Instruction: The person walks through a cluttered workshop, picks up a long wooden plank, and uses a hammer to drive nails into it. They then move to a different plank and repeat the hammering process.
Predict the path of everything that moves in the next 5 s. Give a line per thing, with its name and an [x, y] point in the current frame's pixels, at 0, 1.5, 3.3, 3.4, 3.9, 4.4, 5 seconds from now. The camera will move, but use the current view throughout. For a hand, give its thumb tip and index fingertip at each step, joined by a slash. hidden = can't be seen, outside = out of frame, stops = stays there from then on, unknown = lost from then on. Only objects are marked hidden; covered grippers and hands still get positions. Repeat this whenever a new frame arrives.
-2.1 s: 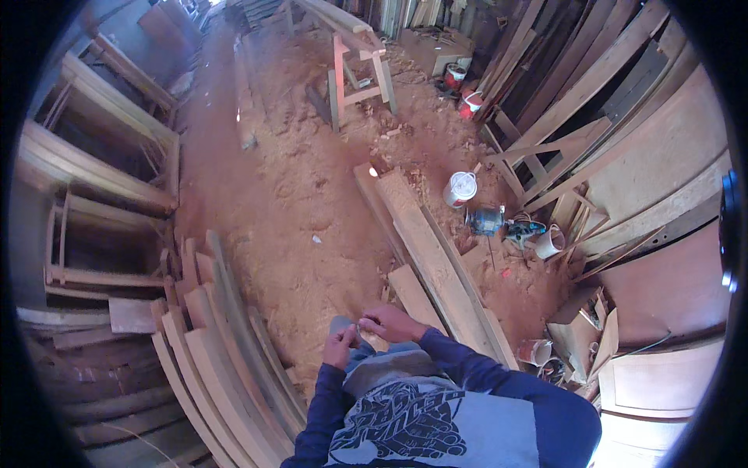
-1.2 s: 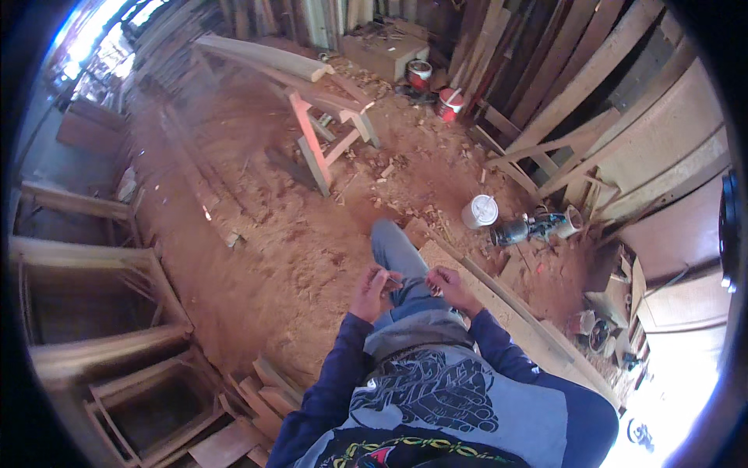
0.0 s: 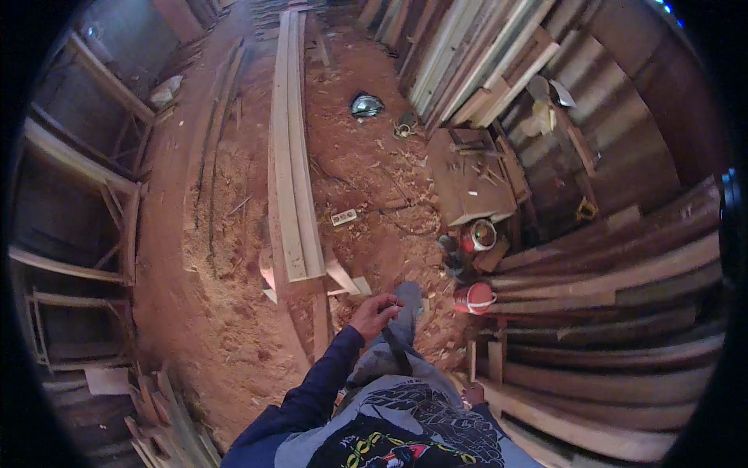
long pale wooden plank: [293, 146] [293, 146] [282, 50] stops
hammer with dark handle: hidden [306, 5] [306, 5] [306, 5] [306, 5] [299, 10] [291, 10]
left hand: [397, 311]/[400, 307] [328, 3]/[329, 4] [289, 29]/[291, 33] [282, 31]/[283, 35] [276, 32]/[274, 33] stops
right hand: [473, 382]/[468, 384] [397, 34]/[397, 37] [284, 28]/[274, 35] [283, 28]/[273, 35] [285, 21]/[277, 19] [314, 16]/[313, 14] [309, 11]/[308, 14]

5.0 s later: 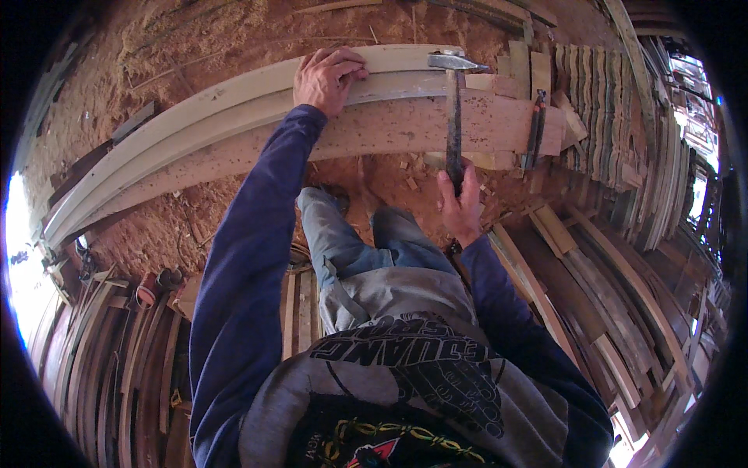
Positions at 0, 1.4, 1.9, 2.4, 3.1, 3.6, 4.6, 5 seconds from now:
hammer with dark handle: [453, 115] [413, 96] [411, 100] [429, 97] [431, 102] [413, 103] [413, 102] [420, 100]
right hand: [441, 173]/[445, 166] [426, 159]/[435, 135] [428, 159]/[438, 136] [434, 156]/[443, 136] [435, 161]/[444, 142] [426, 157]/[433, 136] stops

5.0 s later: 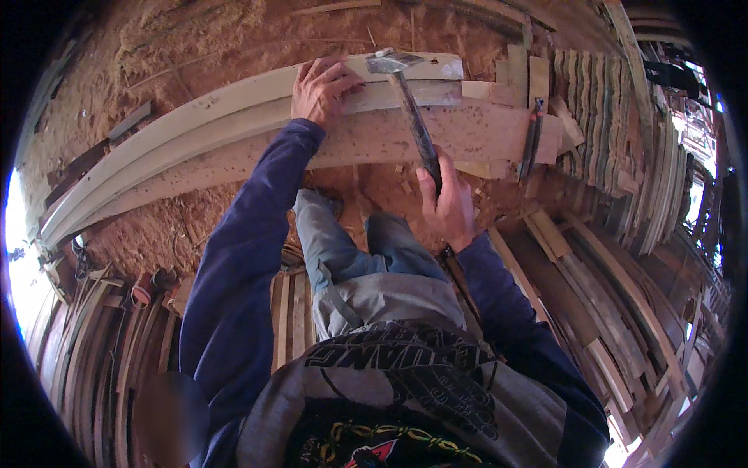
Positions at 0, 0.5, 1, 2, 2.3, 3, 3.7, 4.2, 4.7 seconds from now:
hammer with dark handle: [413, 113] [404, 121] [416, 115] [416, 125] [433, 128] [401, 119] [406, 117] [395, 121] [427, 122]
right hand: [420, 172]/[430, 150] [421, 173]/[432, 152] [419, 173]/[428, 154] [422, 177]/[428, 169] [427, 182]/[435, 171] [412, 170]/[421, 152] stops

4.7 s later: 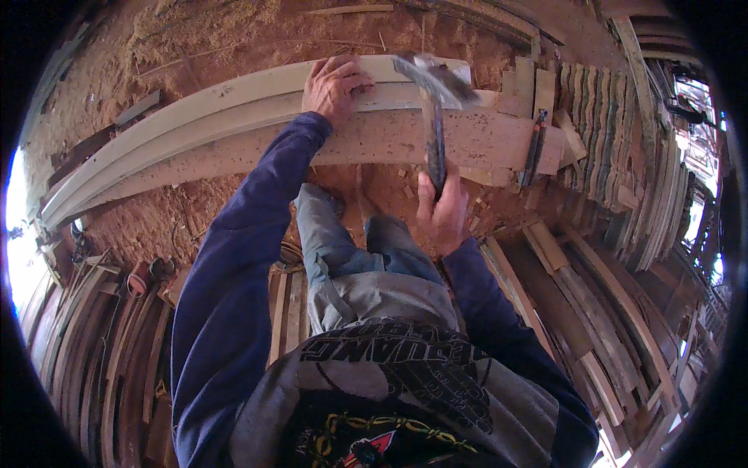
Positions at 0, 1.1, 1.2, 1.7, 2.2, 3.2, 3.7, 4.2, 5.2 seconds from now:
hammer with dark handle: [434, 126] [480, 69] [483, 71] [481, 67] [480, 61] [446, 90] [430, 105] [420, 100] [425, 105]
right hand: [419, 171]/[431, 154] [457, 67]/[470, 76] [456, 66]/[467, 78] [452, 63]/[469, 74] [452, 55]/[468, 67] [443, 126]/[451, 115] [428, 148]/[435, 134] [421, 148]/[428, 137] [419, 146]/[427, 138]

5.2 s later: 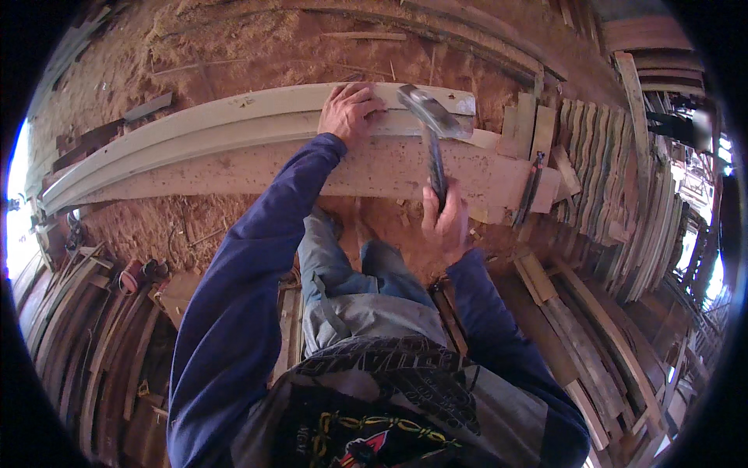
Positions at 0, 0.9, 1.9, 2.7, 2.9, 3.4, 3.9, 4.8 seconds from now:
hammer with dark handle: [432, 146] [424, 145] [429, 142] [422, 142] [422, 136] [412, 148] [432, 138] [416, 143]
left hand: [378, 116]/[380, 106] [379, 115]/[380, 106] [380, 119]/[380, 100] [380, 120]/[375, 97] [381, 120]/[379, 104] [379, 115]/[378, 108] [378, 116]/[378, 109] [361, 116]/[372, 95]

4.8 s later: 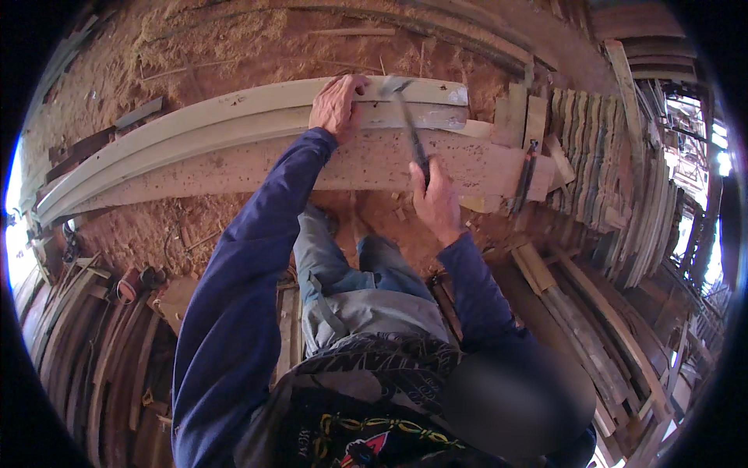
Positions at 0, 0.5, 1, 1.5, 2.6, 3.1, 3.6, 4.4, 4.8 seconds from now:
long pale wooden plank: [245, 117] [246, 114] [245, 114] [253, 112] [241, 115] [240, 155] [236, 159] [241, 136] [236, 151]
hammer with dark handle: [410, 129] [409, 138] [417, 125] [471, 170] hidden [477, 181] stops
left hand: [353, 105]/[364, 84] [353, 100]/[364, 79] [352, 102]/[363, 80] [369, 85]/[355, 58] [345, 107]/[336, 70] [311, 146]/[317, 126] [315, 151]/[321, 136] [318, 140]/[320, 102] [310, 140]/[320, 119]
right hand: [415, 166]/[426, 167] [410, 171]/[419, 171] [409, 171]/[417, 167] [464, 196]/[476, 193] [392, 112]/[389, 75] [397, 118]/[403, 110] [380, 120]/[380, 117] [373, 148]/[377, 146] [404, 192]/[402, 191]

